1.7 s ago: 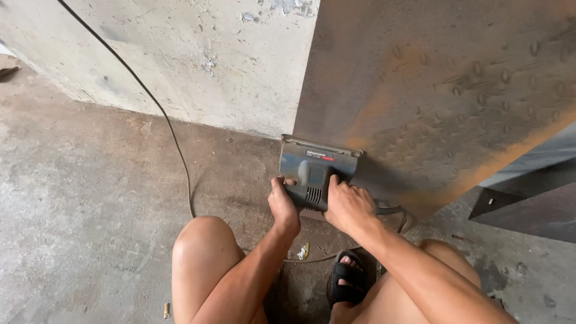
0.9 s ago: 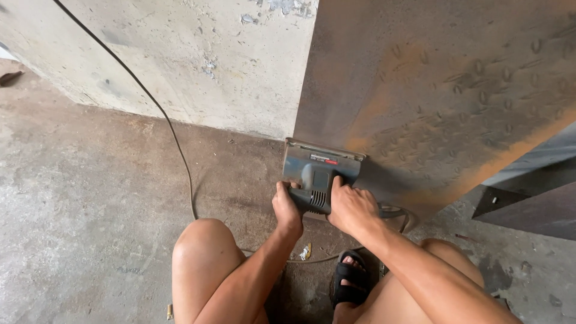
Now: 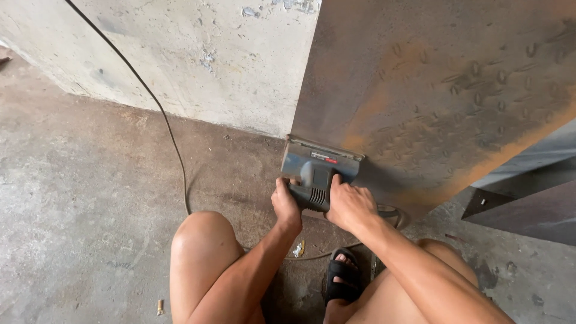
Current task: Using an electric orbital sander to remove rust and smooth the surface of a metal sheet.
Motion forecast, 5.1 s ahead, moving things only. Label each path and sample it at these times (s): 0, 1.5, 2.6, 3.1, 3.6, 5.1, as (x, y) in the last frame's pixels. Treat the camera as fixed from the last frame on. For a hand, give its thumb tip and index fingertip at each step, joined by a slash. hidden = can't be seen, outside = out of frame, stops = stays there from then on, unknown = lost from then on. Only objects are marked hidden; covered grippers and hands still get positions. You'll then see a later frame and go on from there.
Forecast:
left hand: (284, 178)/(297, 182) (284, 176)/(295, 179) (282, 178)/(292, 181) stops

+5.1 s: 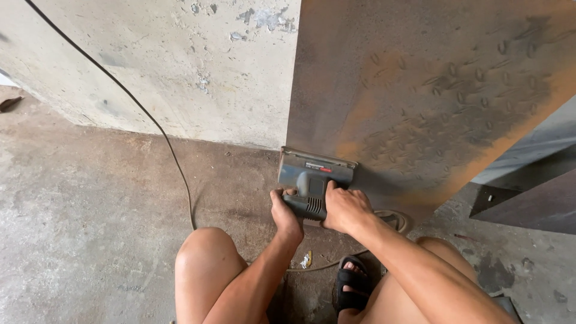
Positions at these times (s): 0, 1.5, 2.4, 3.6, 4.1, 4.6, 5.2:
blue-grey corded orbital sander: (313, 184) (311, 188) (319, 181) (318, 180) (320, 180) (318, 177) (322, 152)
left hand: (278, 187)/(289, 190) (277, 192)/(292, 193) (299, 179)/(302, 184) (294, 180)/(294, 180) (290, 183)/(295, 182) (287, 179)/(290, 178) (286, 148)/(289, 150)
right hand: (328, 220)/(333, 197) (321, 228)/(330, 188) (328, 224)/(344, 183) (335, 218)/(337, 194) (336, 215)/(338, 191) (340, 214)/(337, 188) (352, 194)/(346, 165)

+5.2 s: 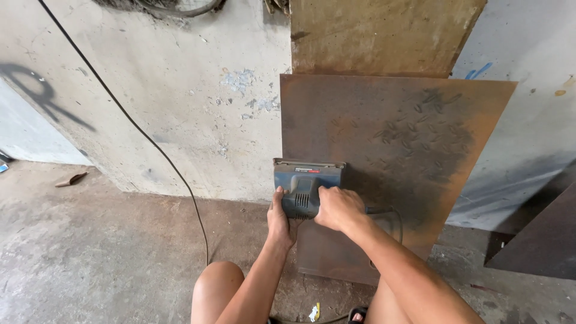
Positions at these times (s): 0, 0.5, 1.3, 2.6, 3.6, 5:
blue-grey corded orbital sander: (306, 187) (307, 164) (307, 139) (302, 179) (292, 101) (295, 157)
left hand: (280, 186)/(286, 191) (279, 155)/(283, 168) (278, 124)/(281, 143) (273, 189)/(277, 184) (263, 87)/(270, 103) (272, 147)/(276, 155)
right hand: (326, 214)/(322, 195) (319, 190)/(327, 170) (317, 167)/(329, 147) (325, 212)/(324, 195) (305, 128)/(316, 112) (319, 173)/(315, 165)

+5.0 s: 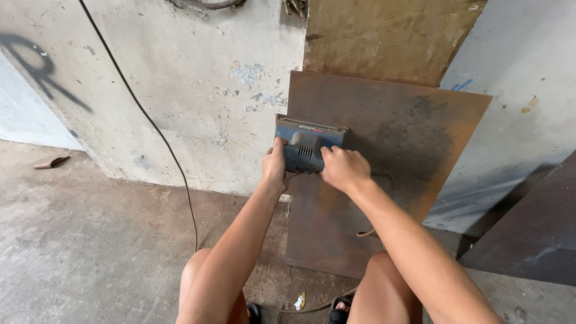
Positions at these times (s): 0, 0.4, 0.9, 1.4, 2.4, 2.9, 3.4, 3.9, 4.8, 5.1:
blue-grey corded orbital sander: (307, 148) (309, 162) (307, 178) (303, 190) (297, 241) (299, 229) (317, 174) (320, 104) (314, 100) (315, 99)
left hand: (287, 137)/(288, 146) (291, 155)/(289, 163) (290, 172)/(289, 178) (287, 185)/(286, 191) (279, 237)/(280, 244) (263, 230)/(279, 238) (298, 166)/(300, 173) (305, 94)/(303, 110) (300, 85)/(299, 101) (301, 84)/(299, 101)
right hand: (329, 164)/(325, 156) (331, 184)/(327, 174) (327, 202)/(323, 188) (322, 213)/(319, 199) (311, 265)/(317, 255) (308, 256)/(316, 243) (332, 203)/(336, 188) (328, 137)/(341, 121) (322, 129)/(334, 116) (319, 127)/(335, 116)

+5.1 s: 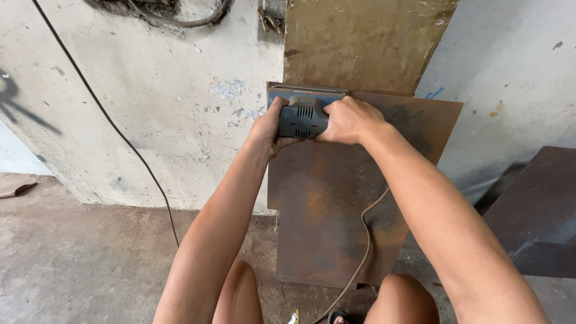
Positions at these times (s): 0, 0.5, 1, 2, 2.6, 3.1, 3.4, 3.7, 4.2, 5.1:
blue-grey corded orbital sander: (304, 112) (302, 115) (302, 116) (299, 127) (296, 137) (300, 117) (301, 138) (295, 159) (295, 185) (295, 222)
left hand: (289, 97)/(287, 115) (287, 100)/(286, 116) (287, 102)/(284, 118) (284, 115)/(284, 131) (281, 127)/(280, 143) (285, 104)/(284, 120) (285, 126)/(284, 141) (281, 149)/(281, 164) (283, 179)/(282, 191) (283, 220)/(281, 229)
right hand: (311, 142)/(326, 129) (310, 143)/(323, 130) (310, 145)/(322, 132) (306, 157)/(321, 142) (303, 169)/(318, 152) (307, 149)/(322, 134) (305, 169)/(321, 153) (305, 188)/(316, 171) (305, 216)/(314, 199) (309, 250)/(313, 238)

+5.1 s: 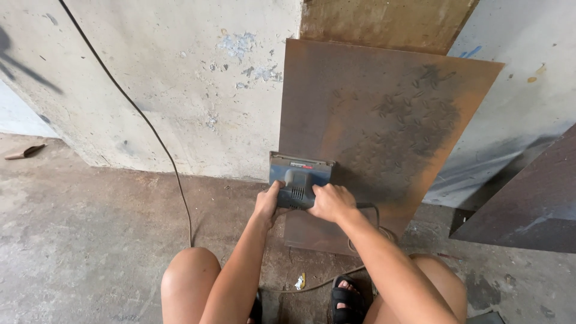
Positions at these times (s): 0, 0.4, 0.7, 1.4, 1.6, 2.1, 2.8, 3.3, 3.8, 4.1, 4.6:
blue-grey corded orbital sander: (299, 183) (291, 233) (293, 221) (298, 203) (309, 179) (326, 112) (328, 69) (331, 72) (333, 61) (331, 61) (330, 55)
left hand: (287, 180)/(284, 190) (275, 231)/(280, 238) (257, 218)/(271, 229) (242, 219)/(262, 229) (271, 187)/(280, 194) (303, 96)/(310, 106) (303, 50)/(312, 71) (306, 51)/(318, 74) (305, 47)/(319, 66) (302, 43)/(319, 67) (300, 35)/(319, 64)
right hand: (311, 208)/(315, 198) (307, 256)/(309, 245) (298, 248)/(308, 242) (291, 236)/(310, 226) (311, 214)/(319, 205) (347, 139)/(351, 119) (351, 99)/(357, 71) (348, 102)/(364, 71) (327, 93)/(364, 60) (325, 94)/(362, 62) (322, 87)/(360, 53)

